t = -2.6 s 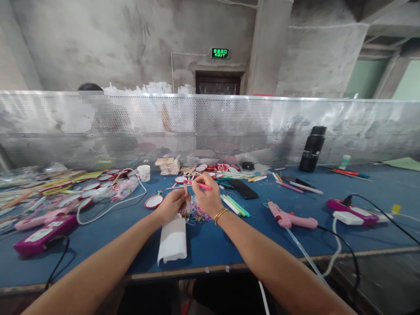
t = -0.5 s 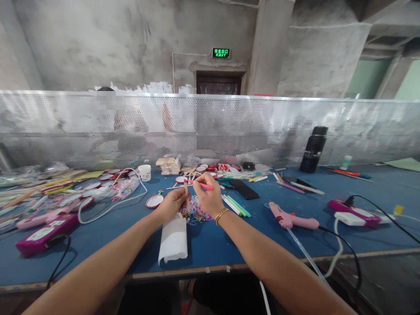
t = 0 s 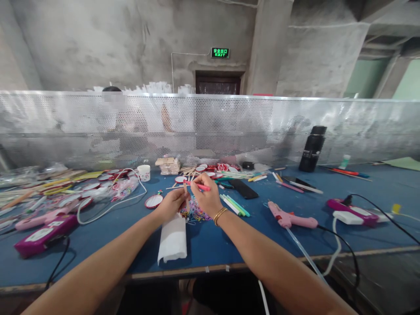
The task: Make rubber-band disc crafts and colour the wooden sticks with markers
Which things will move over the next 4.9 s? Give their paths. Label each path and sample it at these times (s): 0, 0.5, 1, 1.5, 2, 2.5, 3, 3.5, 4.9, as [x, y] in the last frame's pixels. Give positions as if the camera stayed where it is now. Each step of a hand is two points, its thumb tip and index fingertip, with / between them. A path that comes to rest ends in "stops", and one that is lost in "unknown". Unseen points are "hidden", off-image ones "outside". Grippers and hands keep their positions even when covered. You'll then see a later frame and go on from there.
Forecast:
pink marker: [200, 186] [206, 182] [199, 172] [207, 169] [223, 168] [216, 181] [225, 181] [237, 194] [240, 204]
right hand: [194, 183]/[196, 187] [199, 177]/[199, 181] [201, 177]/[194, 174] [208, 172]/[204, 171] [224, 172]/[223, 174] [220, 185]/[219, 185] [228, 189]/[230, 188] [244, 194]/[245, 197] [233, 191]/[228, 190]

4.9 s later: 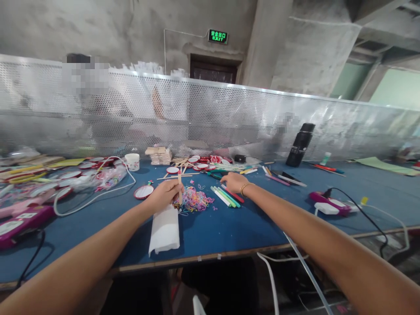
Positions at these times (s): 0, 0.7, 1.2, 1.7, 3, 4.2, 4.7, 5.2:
teal marker: [229, 197] [226, 192] [210, 186] [226, 189] [194, 184] stops
left hand: [184, 185]/[181, 193] [182, 182]/[180, 191] [178, 177]/[178, 186] [179, 178]/[180, 187] [185, 185]/[179, 193] stops
right hand: [225, 183]/[220, 181] [221, 188]/[224, 191] [208, 187]/[212, 190] [226, 192]/[229, 191] [185, 179]/[184, 180] stops

